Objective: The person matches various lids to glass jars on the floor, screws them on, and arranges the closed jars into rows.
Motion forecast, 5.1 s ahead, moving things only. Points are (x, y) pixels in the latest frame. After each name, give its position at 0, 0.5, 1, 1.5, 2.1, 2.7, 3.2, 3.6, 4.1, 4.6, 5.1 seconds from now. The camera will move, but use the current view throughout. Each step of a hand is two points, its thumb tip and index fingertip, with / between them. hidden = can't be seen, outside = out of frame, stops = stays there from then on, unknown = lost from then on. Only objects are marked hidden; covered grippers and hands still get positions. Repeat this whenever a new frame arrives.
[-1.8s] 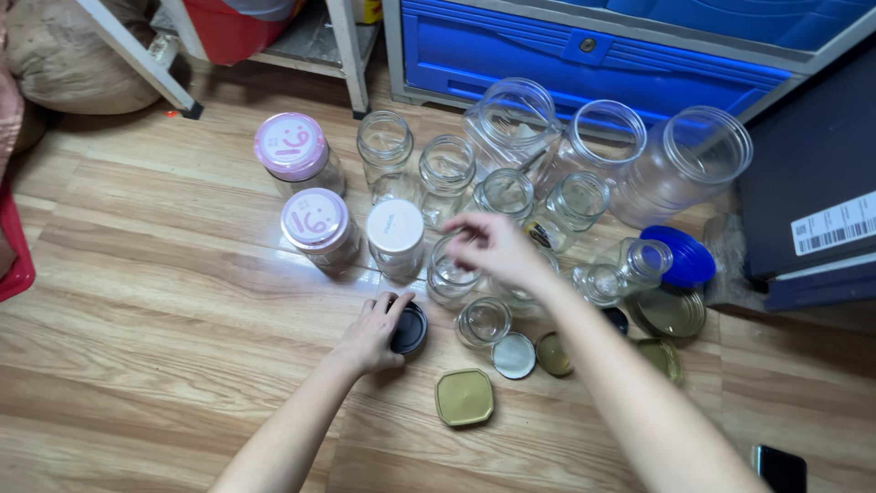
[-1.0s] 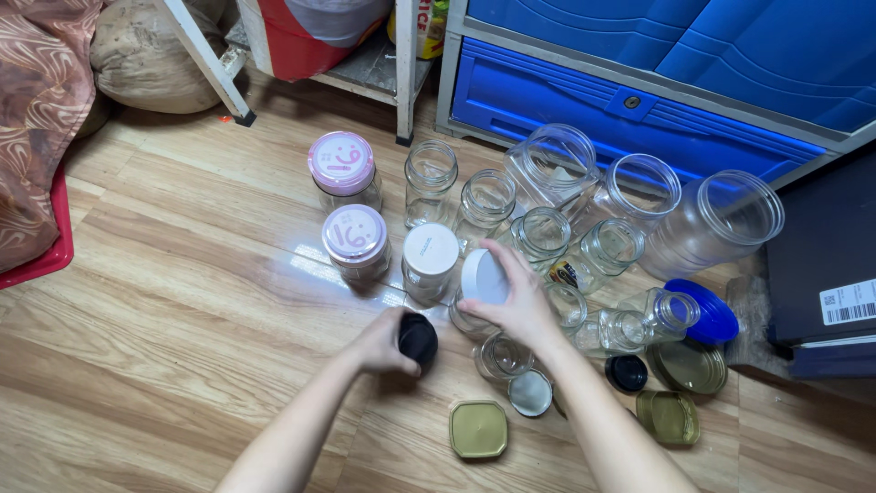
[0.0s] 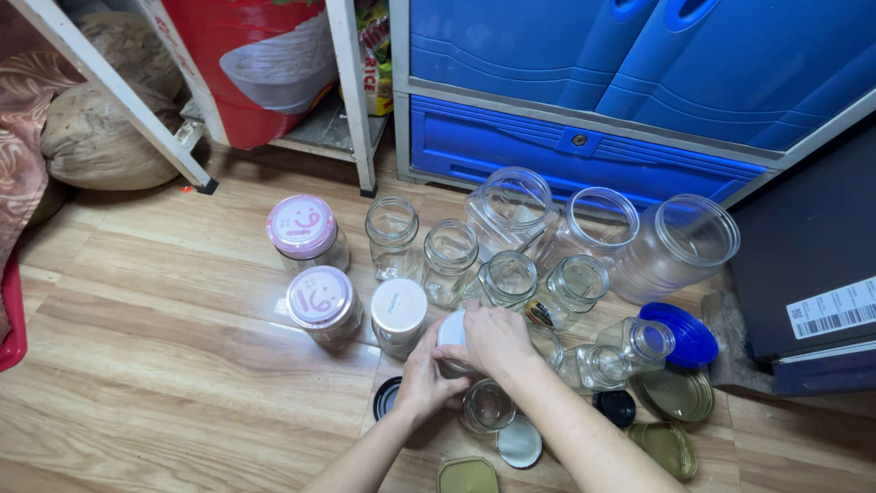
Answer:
black Nescafe lid: hidden hidden hidden hidden (405, 401) (388, 202) (379, 218) (378, 219) (379, 219) (380, 217) (373, 218)
black Nescafe lid: (389, 398) (389, 398) (389, 398) (408, 401) (400, 384) (350, 231) (344, 241) (347, 247) (284, 280) (303, 288) (303, 288)
left hand: (469, 382)/(447, 316) (466, 380)/(442, 315) (463, 378)/(439, 315) (418, 426)/(411, 359) (406, 397)/(399, 354) (368, 234)/(342, 212) (388, 252)/(346, 207) (380, 254)/(337, 221) (351, 288)/(298, 241) (392, 250)/(321, 204) (389, 247)/(323, 203)
right hand: (440, 354)/(477, 316) (467, 366)/(451, 319) (464, 375)/(450, 314) (449, 372)/(443, 301) (427, 331)/(433, 294) (376, 243)/(374, 171) (399, 247)/(350, 193) (386, 252)/(357, 190) (390, 257)/(357, 186) (361, 235)/(392, 194) (354, 227)/(355, 171)

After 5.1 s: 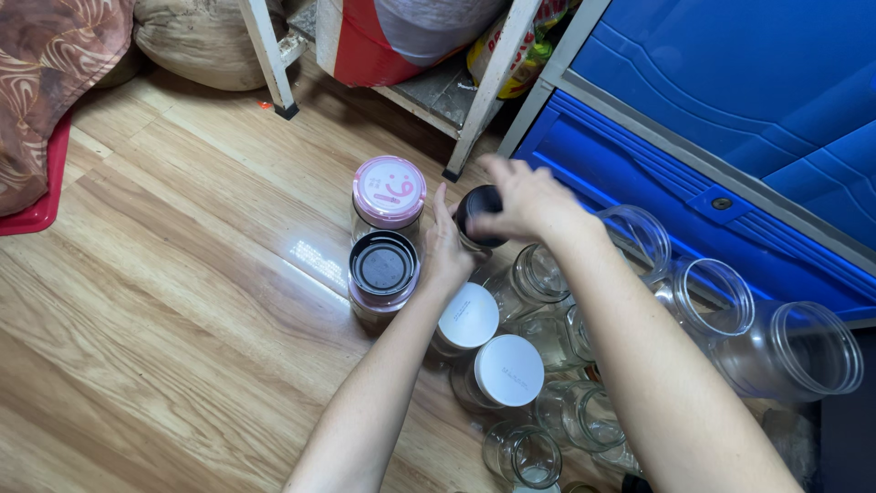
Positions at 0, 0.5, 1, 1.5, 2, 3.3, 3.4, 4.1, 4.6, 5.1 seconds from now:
black Nescafe lid: (480, 215) (469, 210) (495, 195) stops
black Nescafe lid: (382, 263) (382, 263) (389, 238) (579, 243) (544, 254) (552, 241) stops
square gold lid: outside outside outside outside outside outside outside outside outside (692, 335)
left hand: (488, 254)/(438, 179) (488, 244)/(437, 183) (514, 289)/(494, 217) (560, 302)/(539, 234) (552, 293)/(527, 230) (559, 295)/(559, 240) (578, 298)/(586, 246) outside outside/(691, 491) (675, 370)/(668, 284)
right hand: (473, 223)/(492, 160) (458, 234)/(465, 163) (393, 290)/(388, 210) (568, 253)/(608, 226) (550, 290)/(544, 220) (686, 310)/(709, 269) (714, 328)/(733, 288) (804, 372)/(824, 332) (765, 336)/(771, 302) (695, 333)/(697, 295)

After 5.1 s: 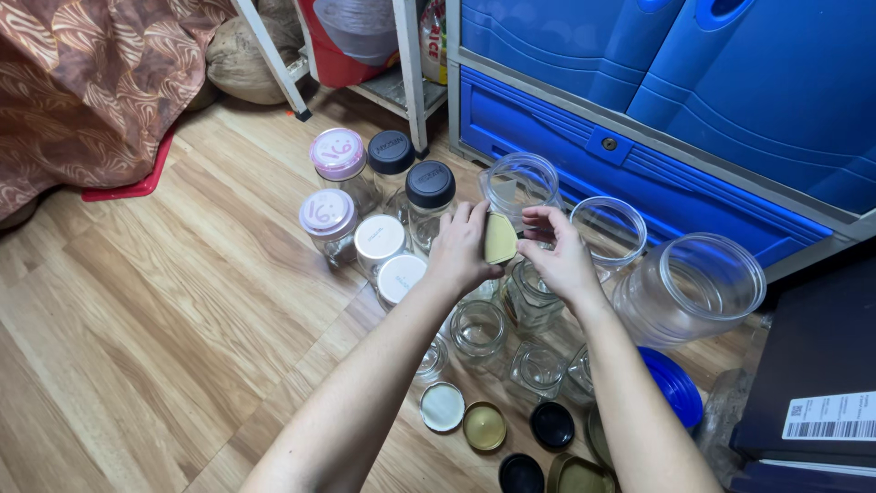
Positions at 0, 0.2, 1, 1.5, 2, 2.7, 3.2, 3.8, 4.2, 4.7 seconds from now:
square gold lid: (498, 238) (494, 242) (476, 243) (466, 247) (470, 245) (471, 245) (489, 241) stops
square gold lid: (582, 478) (582, 478) (582, 478) (582, 478) (582, 478) (582, 478) (582, 478) (552, 432) (561, 248) (549, 270)
left hand: (500, 277)/(484, 198) (491, 281)/(483, 194) (483, 290)/(449, 210) (484, 290)/(453, 215) (484, 289)/(451, 215) (482, 291)/(454, 220) (482, 313)/(450, 243) (482, 341)/(467, 284) (548, 325)/(522, 264) (552, 313)/(520, 256)
right hand: (517, 244)/(524, 213) (504, 263)/(505, 211) (486, 275)/(486, 215) (461, 243)/(457, 217) (480, 235)/(483, 221) (474, 288)/(488, 219) (561, 341)/(572, 308) (572, 476)/(542, 387) (551, 286)/(586, 233) (556, 308)/(569, 263)

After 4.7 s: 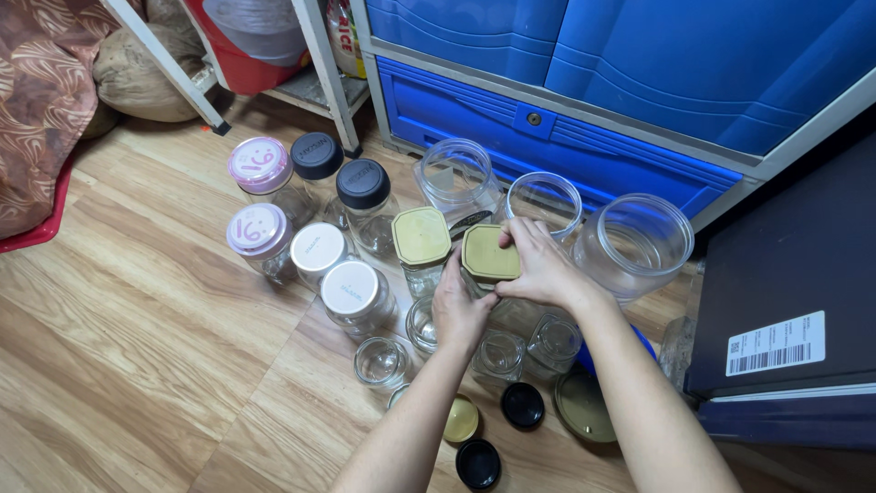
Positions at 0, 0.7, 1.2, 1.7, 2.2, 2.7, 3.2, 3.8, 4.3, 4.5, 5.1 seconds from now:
small black lid: (521, 405) (521, 405) (521, 405) (521, 405) (521, 405) (521, 405) (521, 405) (521, 405) (521, 401) (547, 399) (515, 343)
left hand: (500, 294)/(459, 243) (500, 299)/(455, 242) (503, 298)/(458, 242) (504, 295)/(457, 244) (506, 296)/(457, 241) (505, 295)/(459, 243) (504, 298)/(458, 247) (504, 297)/(455, 247) (510, 424)/(514, 416) (541, 431)/(541, 423) (504, 389)/(488, 313)
right hand: (502, 289)/(507, 242) (494, 304)/(459, 235) (500, 295)/(480, 222) (461, 249)/(510, 216) (462, 258)/(507, 227) (490, 290)/(506, 238) (467, 269)/(513, 217) (462, 263)/(525, 231) (552, 277)/(559, 273) (586, 308)/(579, 303) (515, 379)/(502, 311)

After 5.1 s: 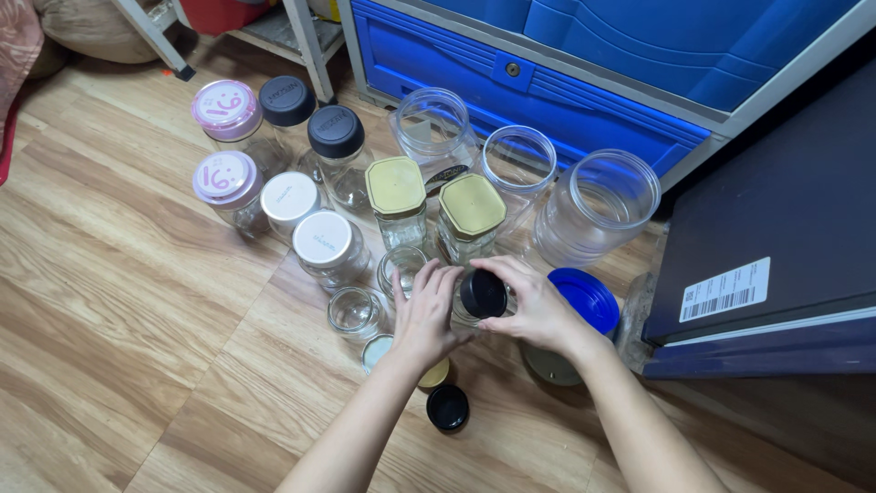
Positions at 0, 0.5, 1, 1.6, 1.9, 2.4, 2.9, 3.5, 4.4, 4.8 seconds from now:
small black lid: (483, 293) (470, 294) (471, 292) (467, 295) (471, 292) (463, 292) (465, 291) stops
small black lid: (448, 407) (448, 407) (448, 407) (448, 407) (448, 407) (448, 407) (448, 407) (447, 408) (532, 287) (526, 286)
left hand: (472, 339)/(459, 266) (471, 329)/(449, 259) (472, 331)/(452, 256) (469, 326)/(450, 256) (470, 327)/(450, 255) (467, 323)/(448, 252) (465, 325)/(449, 249) (430, 423)/(443, 407) (521, 382)/(533, 321) (521, 374)/(536, 312)
right hand: (482, 327)/(472, 262) (485, 322)/(453, 270) (482, 326)/(456, 272) (492, 331)/(454, 267) (499, 334)/(477, 260) (475, 325)/(461, 264) (480, 322)/(467, 267) (528, 279)/(534, 257) (533, 317)/(517, 263) (527, 319)/(521, 264)

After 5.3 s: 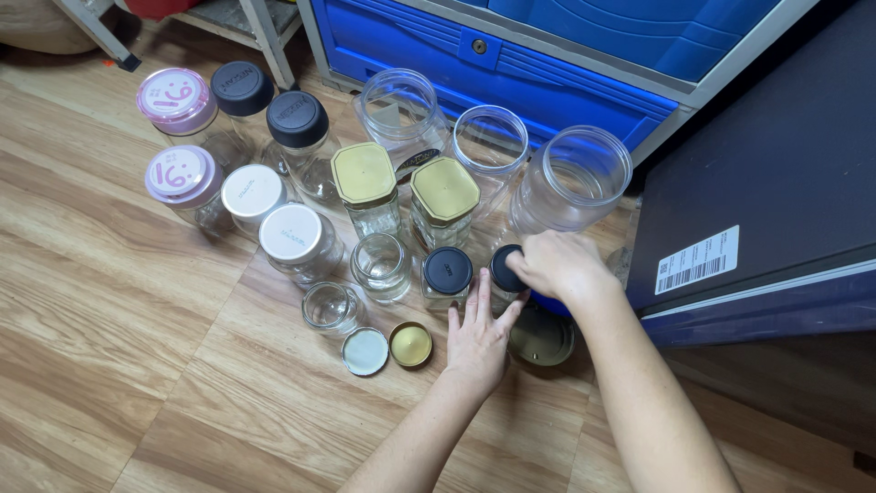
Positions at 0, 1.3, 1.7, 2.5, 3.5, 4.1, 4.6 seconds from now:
round gold lid: (411, 344) (411, 344) (411, 344) (380, 274) (367, 261) stops
left hand: (497, 343)/(525, 290) (499, 338)/(520, 292) (403, 396)/(409, 364) (389, 308)/(380, 288) (400, 288)/(344, 237) stops
right hand: (521, 258)/(537, 265) (519, 298)/(513, 254) (464, 280)/(473, 262) (381, 299)/(381, 244) (389, 282)/(371, 241) (390, 289)/(362, 242) (393, 274)/(375, 235)

